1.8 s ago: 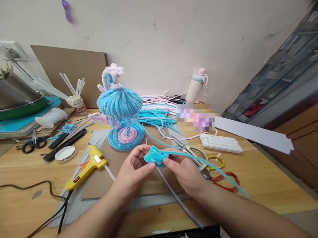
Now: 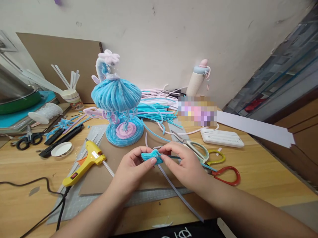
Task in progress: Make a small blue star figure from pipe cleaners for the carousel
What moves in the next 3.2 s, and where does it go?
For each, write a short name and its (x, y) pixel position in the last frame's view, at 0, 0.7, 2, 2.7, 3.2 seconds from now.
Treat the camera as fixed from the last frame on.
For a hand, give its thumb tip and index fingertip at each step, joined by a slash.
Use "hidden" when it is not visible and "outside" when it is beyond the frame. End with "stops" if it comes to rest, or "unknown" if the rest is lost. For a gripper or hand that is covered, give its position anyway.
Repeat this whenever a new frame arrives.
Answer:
right hand: (162, 156)/(158, 154) (164, 155)/(162, 158) (161, 161)/(154, 162) (158, 167)/(155, 162) (157, 164)/(154, 161)

